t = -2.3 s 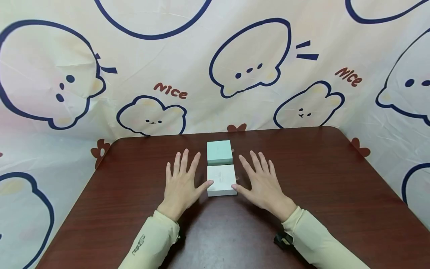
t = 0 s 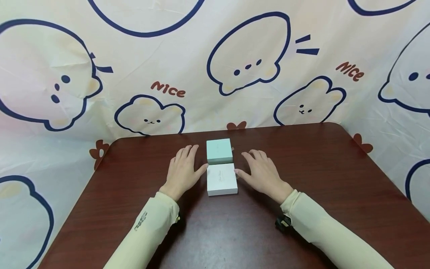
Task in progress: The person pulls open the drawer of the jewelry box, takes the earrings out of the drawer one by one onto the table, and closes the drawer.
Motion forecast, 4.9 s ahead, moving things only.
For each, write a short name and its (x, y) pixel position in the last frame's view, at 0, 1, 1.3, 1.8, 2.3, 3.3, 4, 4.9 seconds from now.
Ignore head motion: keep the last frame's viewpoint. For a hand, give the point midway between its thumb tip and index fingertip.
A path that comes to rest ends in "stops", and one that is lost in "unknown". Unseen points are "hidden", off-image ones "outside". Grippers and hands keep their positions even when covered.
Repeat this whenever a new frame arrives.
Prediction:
left hand: (198, 155) (197, 149) (197, 149) (197, 147) (198, 147) (204, 147) (205, 149) (208, 149)
right hand: (235, 162) (235, 156) (235, 155) (234, 153) (235, 152) (234, 150) stops

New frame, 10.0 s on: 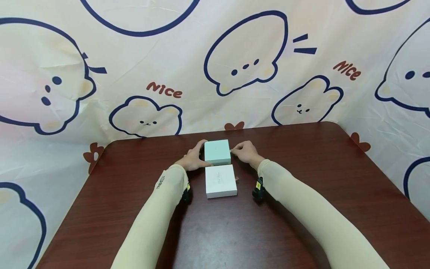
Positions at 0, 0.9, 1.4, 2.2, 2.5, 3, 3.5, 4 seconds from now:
right hand: (227, 152) (229, 152) (229, 152) (231, 151) (233, 151) stops

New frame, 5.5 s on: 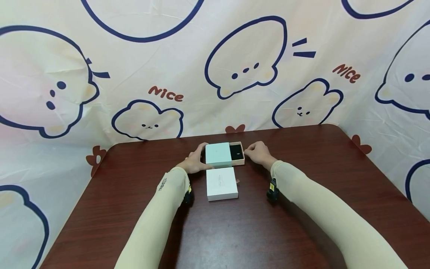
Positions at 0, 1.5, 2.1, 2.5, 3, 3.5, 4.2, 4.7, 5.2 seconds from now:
right hand: (241, 154) (244, 153) (245, 153) (245, 153) (247, 153) (248, 152) (251, 152) stops

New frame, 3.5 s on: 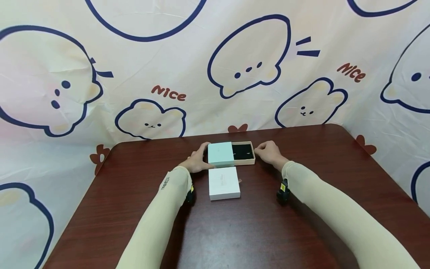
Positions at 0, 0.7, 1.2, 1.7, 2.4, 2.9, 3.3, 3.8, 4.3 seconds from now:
right hand: (251, 152) (253, 152) (255, 152) (256, 152) (257, 151) (258, 147) (258, 142) (255, 138) (250, 139)

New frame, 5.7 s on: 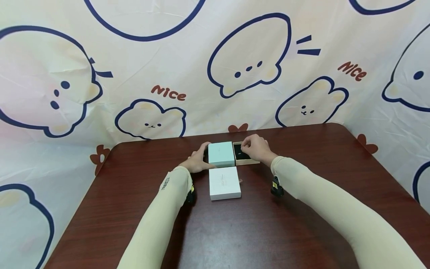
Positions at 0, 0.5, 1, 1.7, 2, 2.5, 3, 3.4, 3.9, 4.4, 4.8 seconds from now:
small silver earring: (240, 154) (240, 154) (240, 154) (240, 154) (240, 154) (240, 154) (240, 152) (241, 150) (244, 146) (247, 143) (251, 139)
right hand: (238, 148) (237, 151) (235, 152) (237, 154) (237, 154) (238, 154) (238, 152) (238, 150) (240, 146) (242, 143) (247, 139)

